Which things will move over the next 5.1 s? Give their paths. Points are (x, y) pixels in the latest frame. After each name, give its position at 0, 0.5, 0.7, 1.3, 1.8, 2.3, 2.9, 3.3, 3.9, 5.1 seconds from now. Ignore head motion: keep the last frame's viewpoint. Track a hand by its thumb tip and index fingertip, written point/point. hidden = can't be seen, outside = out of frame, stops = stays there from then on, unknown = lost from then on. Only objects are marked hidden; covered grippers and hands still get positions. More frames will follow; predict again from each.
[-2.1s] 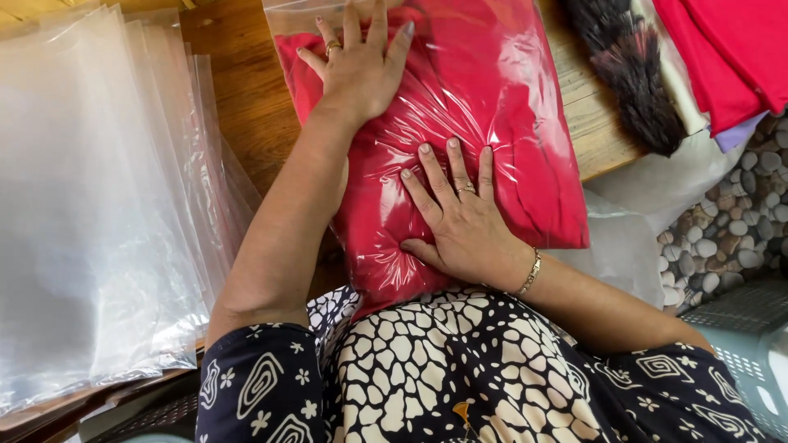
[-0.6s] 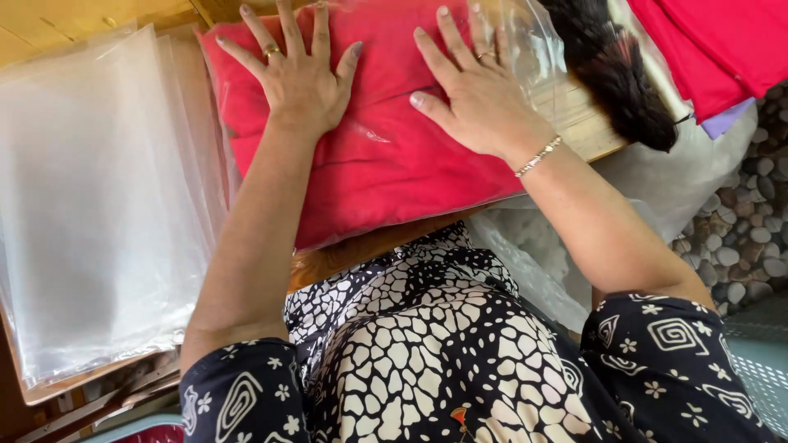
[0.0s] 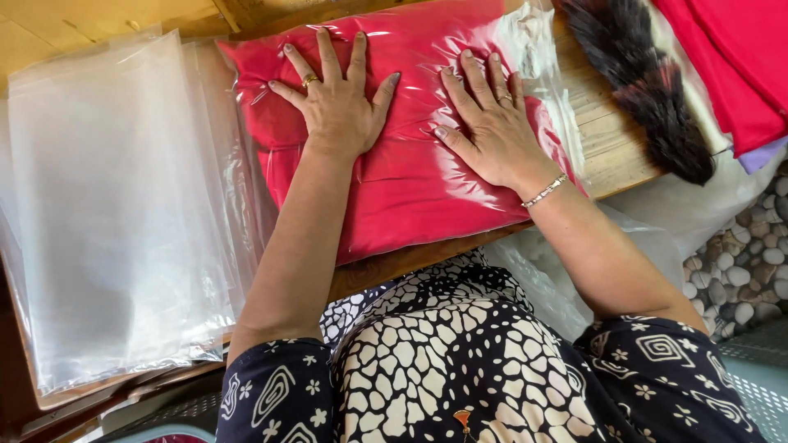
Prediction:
left hand: (396, 74)/(357, 32) (402, 83)/(363, 36) (404, 80)/(362, 35) (343, 53)/(299, 8) (370, 65)/(309, 30) (371, 63)/(311, 32) (355, 64)/(316, 25) (398, 75)/(367, 41) unknown
right hand: (437, 128)/(443, 71) (396, 62)/(408, 3) (407, 67)/(417, 17) (407, 71)/(418, 24) (408, 71)/(425, 11) (422, 165)/(432, 96) (423, 165)/(437, 98) (421, 167)/(437, 97) (462, 149)/(487, 77) (543, 150)/(529, 155)

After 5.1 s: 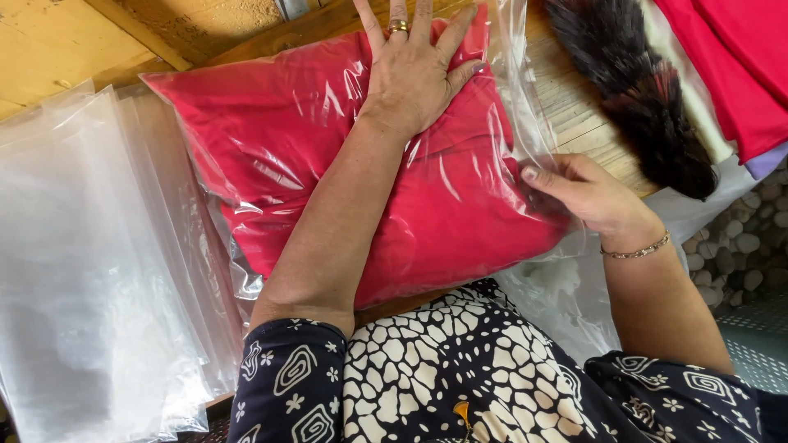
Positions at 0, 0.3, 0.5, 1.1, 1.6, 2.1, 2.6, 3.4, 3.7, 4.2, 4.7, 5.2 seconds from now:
left hand: (484, 58)/(471, 1) (499, 45)/(463, 27) (521, 60)/(472, 79) (530, 120)/(518, 48) (532, 118)/(511, 46) (529, 129)/(508, 51) (527, 129)/(510, 54) (525, 140)/(507, 61) (525, 143)/(506, 63) stops
right hand: (524, 176)/(511, 179) (523, 176)/(514, 169) (516, 178)/(508, 175) (535, 182)/(521, 181) (561, 219)/(548, 203) (564, 211)/(565, 212) (553, 215)/(552, 212) (563, 207)/(577, 180) (552, 52)/(551, 42) (497, 4)/outside (504, 10)/(509, 3) outside

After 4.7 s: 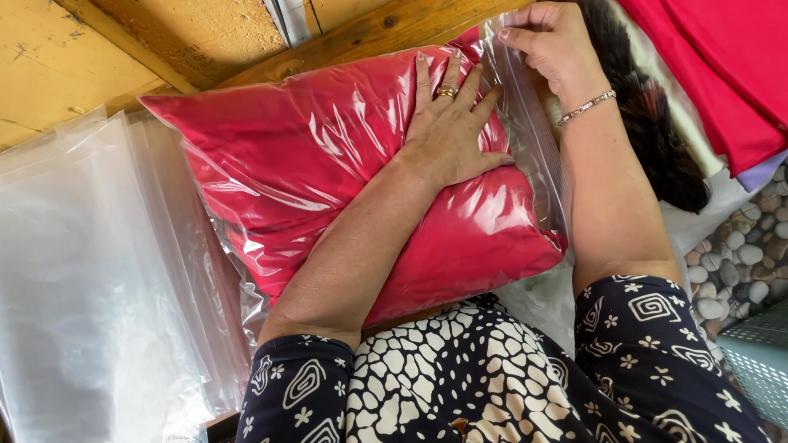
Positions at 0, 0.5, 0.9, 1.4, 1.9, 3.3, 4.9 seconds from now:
left hand: (519, 161)/(500, 89) (520, 160)/(500, 88) (522, 159)/(499, 87) (523, 158)/(501, 83) (523, 104)/(501, 46) (487, 53)/(476, 26) (504, 56)/(481, 14)
right hand: (497, 35)/(501, 28) (490, 25)/(500, 21) (493, 19)/(499, 7) (494, 18)/(497, 9) (493, 14)/(492, 16) (500, 74)/(511, 71) (501, 76)/(511, 79)

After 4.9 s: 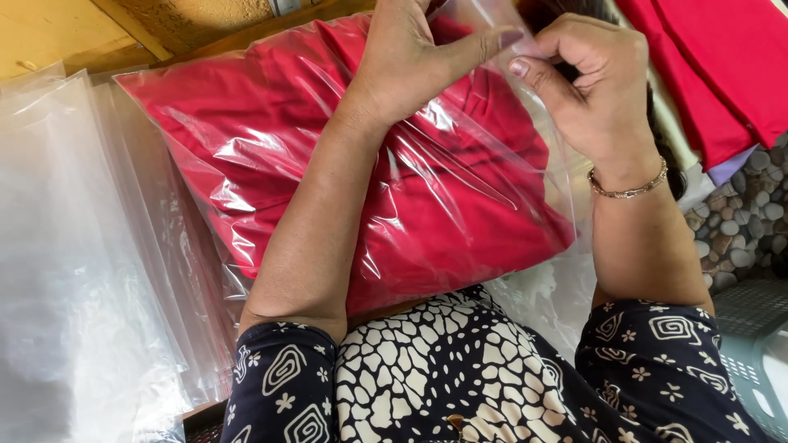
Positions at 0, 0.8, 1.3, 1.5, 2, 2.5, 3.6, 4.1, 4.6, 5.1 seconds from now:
clear zip bag with red cloth: (363, 158) (376, 157) (375, 156) (376, 157) (377, 157) (377, 158) (378, 160) (379, 157) (391, 164) (528, 206)
left hand: (517, 32)/outside (496, 32)/(455, 48) (499, 35)/(480, 47) (498, 38)/(445, 65) (507, 40)/(482, 46) (506, 42)/(462, 57) (515, 49)/(493, 56) (516, 35)/(481, 25) (574, 143)/(589, 121) (487, 346)/(528, 239)
right hand: (506, 56)/(517, 60) (526, 110)/(531, 104) (530, 126)/(536, 102) (535, 115)/(536, 108) (531, 94)/(532, 97) (534, 104)/(537, 100) (526, 94)/(530, 102) (546, 103)/(546, 115) (538, 104)/(543, 111) (683, 223)/(694, 224)

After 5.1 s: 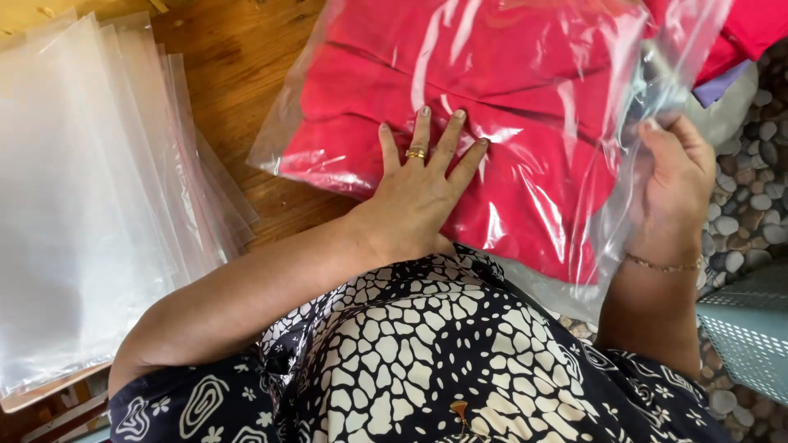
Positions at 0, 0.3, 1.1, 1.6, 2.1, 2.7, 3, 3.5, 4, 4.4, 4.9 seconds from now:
clear zip bag with red cloth: (486, 117) (503, 117) (381, 105) (391, 101) (375, 114) (414, 147) (423, 137) (428, 134) (429, 93) (430, 91) (420, 94)
left hand: (452, 255)/(483, 142) (407, 126)/(410, 56) (350, 203)/(335, 212) (286, 162)/(259, 156) (283, 84)/(255, 98) (313, 59)/(283, 74) (347, 79)/(346, 75) (341, 66)/(334, 54) (342, 87)/(340, 79) (343, 92)/(331, 72) (273, 94)/(245, 89)
right hand: (644, 126)/(651, 122) (551, 209)/(531, 211) (432, 228)/(447, 123) (465, 146)/(468, 105) (431, 206)/(458, 144) (434, 99)/(456, 29) (444, 117)/(464, 49) (433, 72)/(447, 5) (324, 51)/outside (344, 79)/(354, 11) (341, 81)/(354, 13)

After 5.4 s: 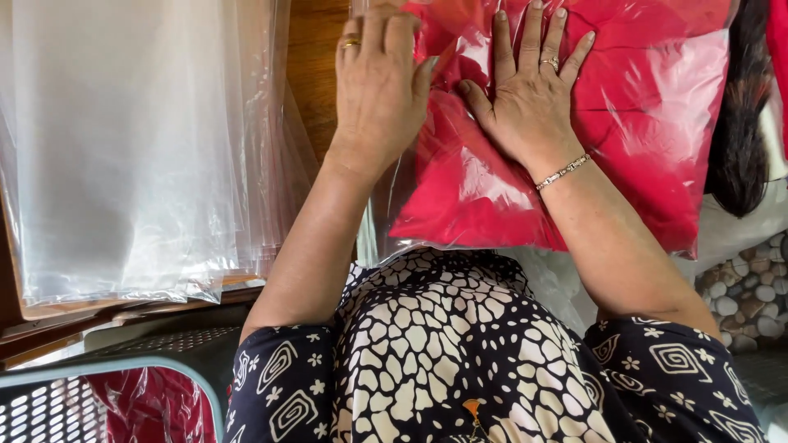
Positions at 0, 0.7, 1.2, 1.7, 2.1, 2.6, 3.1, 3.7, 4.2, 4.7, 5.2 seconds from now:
clear zip bag with red cloth: (552, 117) (553, 118) (553, 120) (552, 128) (547, 140) (556, 146) (523, 151) (532, 139) (522, 133) (526, 138) (518, 127)
left hand: (418, 62)/(397, 35) (398, 13)/(387, 36) (408, 1)/outside (466, 45)/(455, 15) (456, 52)/(449, 30) (447, 36)/(443, 28) (452, 45)/(455, 44) (433, 45)/outside (546, 104)/(510, 28) (514, 104)/(481, 30) (498, 73)/(401, 0)
right hand: (461, 81)/(500, 11) (461, 84)/(502, 14) (459, 87)/(500, 16) (452, 99)/(488, 29) (445, 119)/(488, 40) (606, 81)/(651, 5) (605, 82)/(639, 32) (607, 88)/(653, 39) (606, 92)/(661, 50) (649, 85)/(675, 49) (606, 31)/outside

